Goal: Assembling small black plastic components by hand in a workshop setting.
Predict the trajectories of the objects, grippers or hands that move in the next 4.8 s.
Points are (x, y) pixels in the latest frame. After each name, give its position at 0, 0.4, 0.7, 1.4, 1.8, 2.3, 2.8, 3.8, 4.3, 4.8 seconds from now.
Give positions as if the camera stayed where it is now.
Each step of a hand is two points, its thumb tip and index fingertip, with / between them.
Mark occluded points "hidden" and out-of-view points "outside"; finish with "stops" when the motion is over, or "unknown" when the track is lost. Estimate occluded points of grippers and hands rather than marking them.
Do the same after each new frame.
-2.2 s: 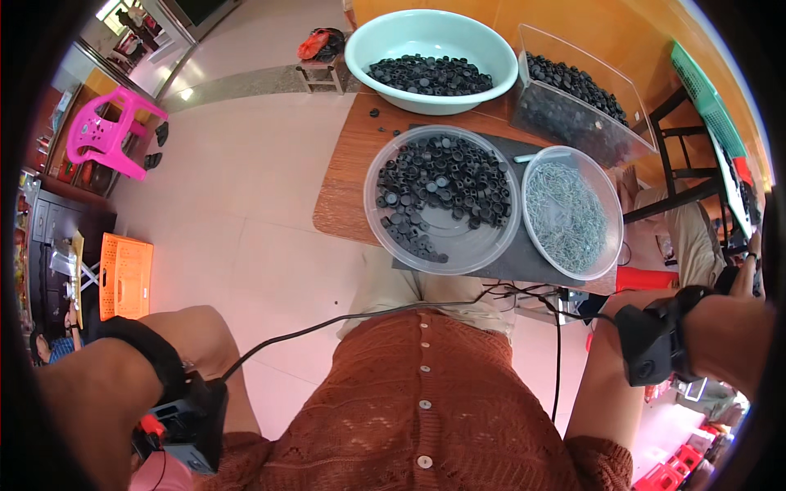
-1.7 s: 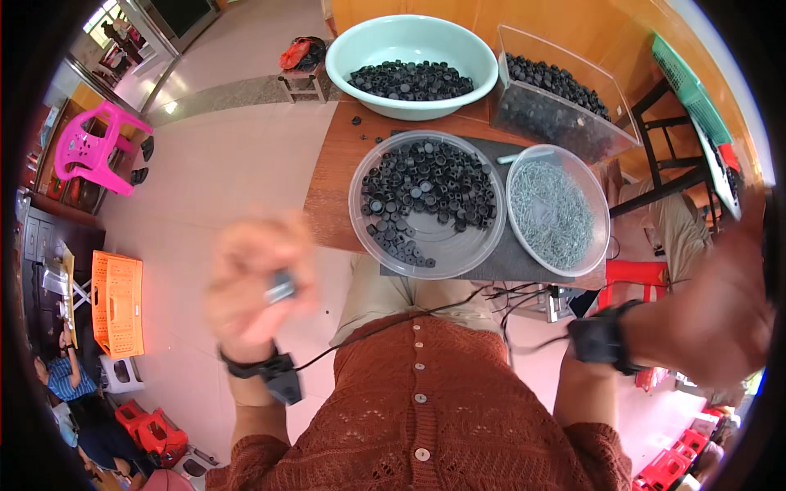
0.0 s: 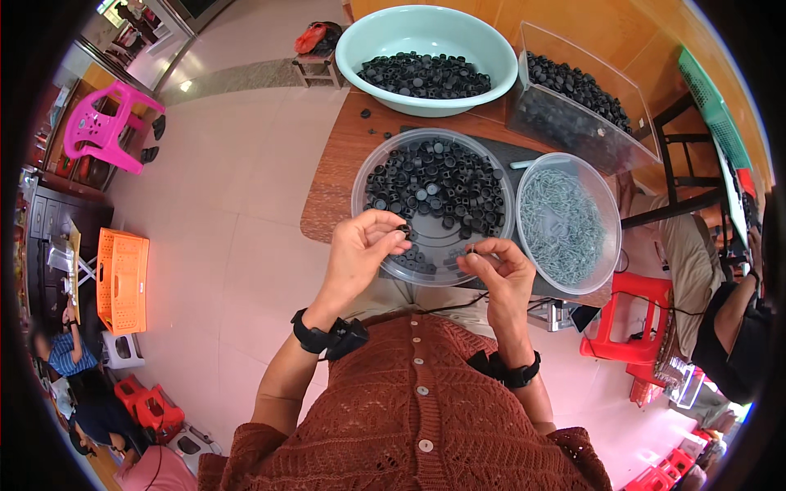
black plastic cap: (404, 230) (428, 242) (432, 248) (434, 249) (438, 251) (450, 255) (450, 255) (481, 247) (476, 251) (472, 249)
small black plastic insert: (470, 250) (459, 254) (451, 257) (443, 256) (446, 258) (456, 261) (457, 258) hidden hidden hidden
left hand: (400, 232)/(405, 223) (413, 237)/(433, 227) (416, 242)/(432, 232) (420, 246)/(432, 235) (425, 252)/(435, 237) (437, 258)/(448, 242) (438, 258)/(447, 239) (467, 250)/(481, 234) (463, 254)/(474, 240) (461, 251)/(474, 237)
right hand: (472, 258)/(475, 246) (456, 267)/(460, 239) (452, 266)/(455, 251) (446, 263)/(447, 248) (444, 265)/(450, 251) (453, 273)/(466, 259) (460, 270)/(469, 256) (484, 264)/(500, 257) (475, 265)/(488, 259) (474, 262)/(486, 257)

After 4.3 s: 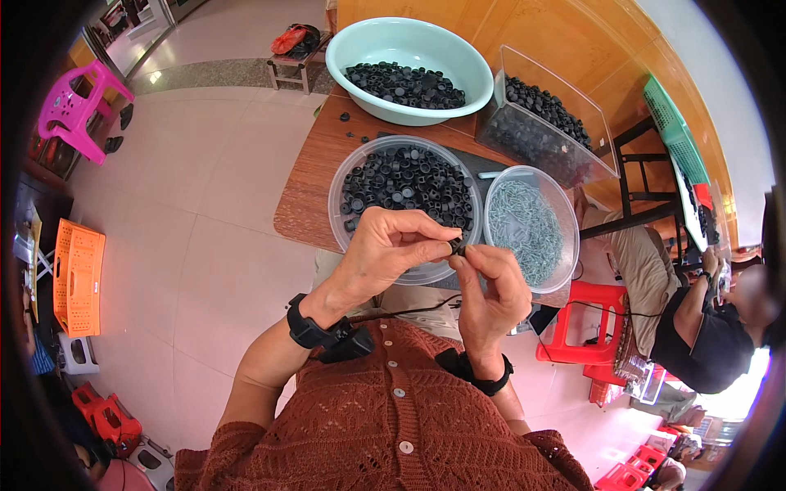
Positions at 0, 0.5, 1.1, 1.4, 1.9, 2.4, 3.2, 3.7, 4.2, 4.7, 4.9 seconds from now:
black plastic cap: (457, 245) (453, 244) (449, 234) (441, 233) (431, 231) (423, 240) (496, 225) hidden hidden hidden hidden
left hand: (446, 248)/(456, 235) (443, 246)/(455, 234) (441, 236)/(450, 227) (441, 239)/(447, 229) (424, 225)/(435, 222) (413, 234)/(427, 230) (389, 224)/(404, 226) (327, 212)/(343, 207) (339, 221)/(351, 215) (392, 238)/(404, 235) (395, 246)/(405, 240)
right hand: (454, 259)/(468, 253) (455, 256)/(467, 251) (455, 248)/(461, 241) (447, 249)/(454, 250) (437, 251)/(449, 232) (421, 254)/(432, 229) (485, 228)/(496, 218) (587, 121)/(606, 111) (387, 238)/(396, 231) (410, 253)/(416, 241) (461, 240)/(466, 228)

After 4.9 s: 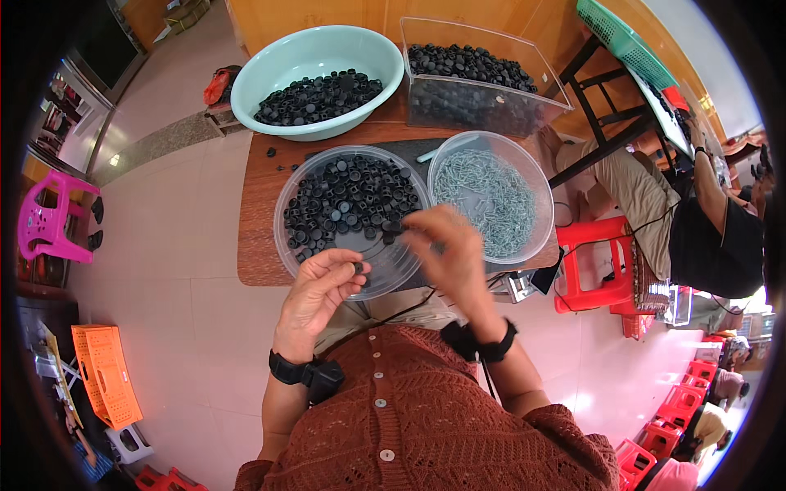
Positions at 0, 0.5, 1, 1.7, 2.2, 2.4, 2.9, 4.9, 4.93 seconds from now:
small black plastic insert: (357, 268) (349, 265) (356, 263) (357, 270) (362, 274) (374, 280) (393, 254) (370, 278) (369, 277)
thin metal pin: hidden hidden (438, 212) (359, 268) hidden hidden hidden hidden hidden
black plastic cap: hidden hidden hidden hidden hidden hidden (332, 247) (353, 274) (352, 275)
left hand: (347, 266)/(356, 255) (340, 262)/(349, 252) (340, 262)/(349, 251) (347, 272)/(353, 261) (353, 274)/(356, 265) (363, 277)/(363, 270) (326, 250)/(327, 244) (337, 274)/(348, 259) (336, 274)/(347, 259)
right hand: (411, 238)/(412, 224) (469, 201)/(471, 195) (446, 214)/(438, 204) (366, 267)/(364, 261) (366, 283)/(367, 273) (373, 291)/(376, 277) (394, 260)/(392, 246) (373, 291)/(364, 270) (372, 290)/(364, 270)

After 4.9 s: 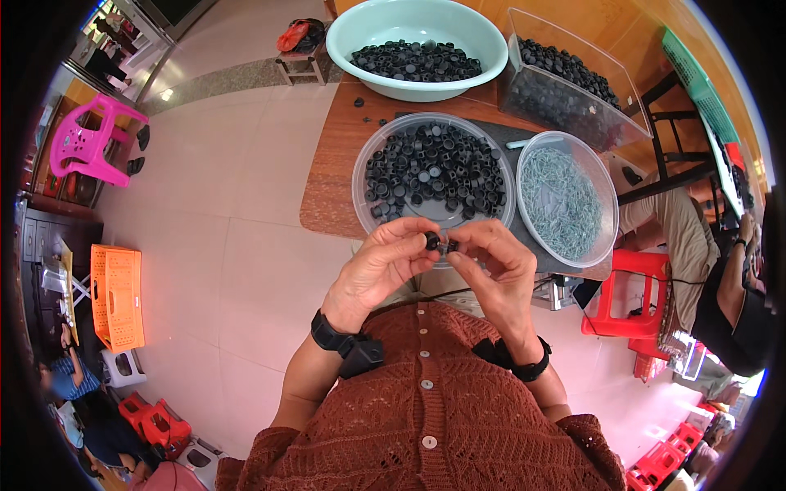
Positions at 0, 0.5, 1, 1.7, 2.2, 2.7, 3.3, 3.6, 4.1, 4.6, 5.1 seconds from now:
right hand: (452, 260)/(450, 237) (447, 257)/(449, 240) (444, 255)/(445, 239) (446, 257)/(451, 245) (448, 256)/(456, 243) (445, 255)/(451, 244) (444, 257)/(446, 246) (448, 253)/(451, 244) (442, 255)/(444, 246) stops

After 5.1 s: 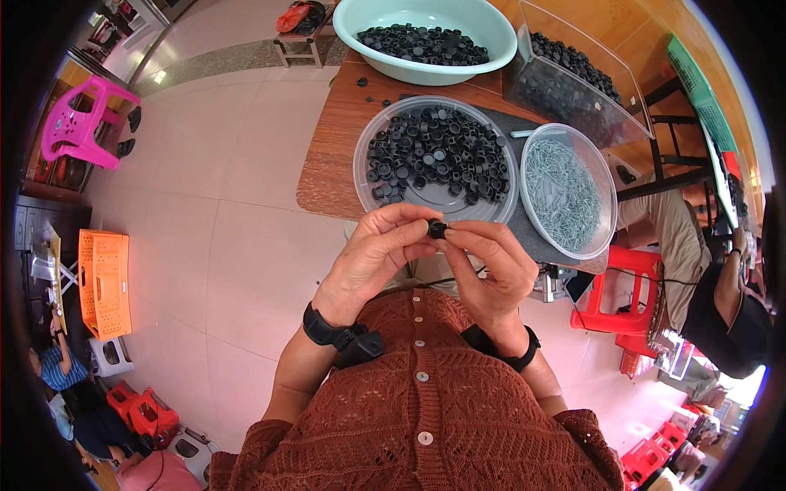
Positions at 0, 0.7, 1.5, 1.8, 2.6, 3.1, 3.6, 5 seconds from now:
black plastic cap: (437, 228) (438, 232) (465, 231) (474, 230) (473, 228) (468, 221) (467, 227) (494, 222)
left hand: (420, 221)/(434, 211) (422, 230)/(432, 213) (452, 232)/(463, 216) (463, 232)/(474, 215) (467, 227)/(478, 216) (467, 232)/(474, 214) (465, 224)/(474, 221) (435, 211)/(455, 225)
right hand: (447, 242)/(453, 233) (446, 242)/(452, 235) (474, 248)/(480, 239) (480, 247)/(491, 237) (484, 245)/(482, 236) (481, 235)/(482, 230) (478, 238)/(482, 234) (486, 233)/(494, 212)

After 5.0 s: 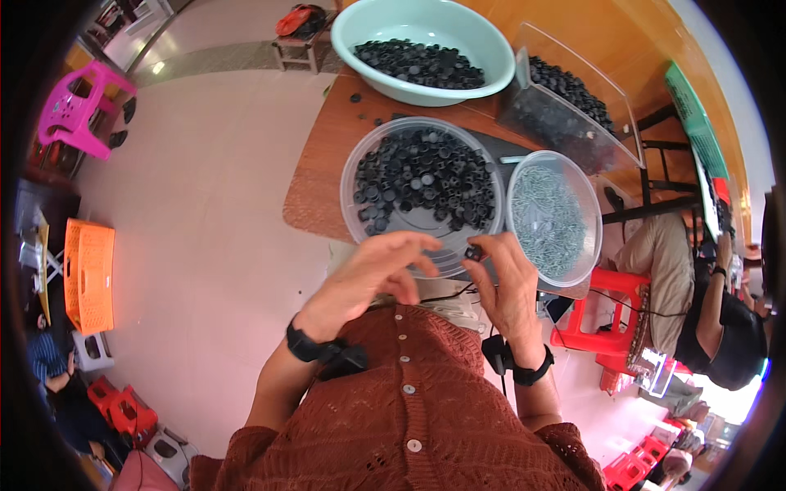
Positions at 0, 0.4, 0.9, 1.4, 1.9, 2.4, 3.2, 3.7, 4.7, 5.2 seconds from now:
left hand: (415, 242)/(436, 254) (326, 235)/(351, 237) (322, 237)/(345, 236) (318, 243)/(341, 242) (330, 237)/(350, 238) (339, 229)/(356, 228) (374, 218)/(385, 213) (398, 227)/(408, 221) (407, 231)/(420, 225) (409, 232)/(422, 228)
right hand: (465, 263)/(475, 243) (611, 129)/(613, 129) (425, 218)/(420, 210) (398, 224)/(399, 217) (491, 150)/(499, 129) (430, 224)/(429, 218) (414, 239)/(420, 230) (539, 214)/(545, 204) (547, 212)/(539, 206) (546, 213)/(537, 210)

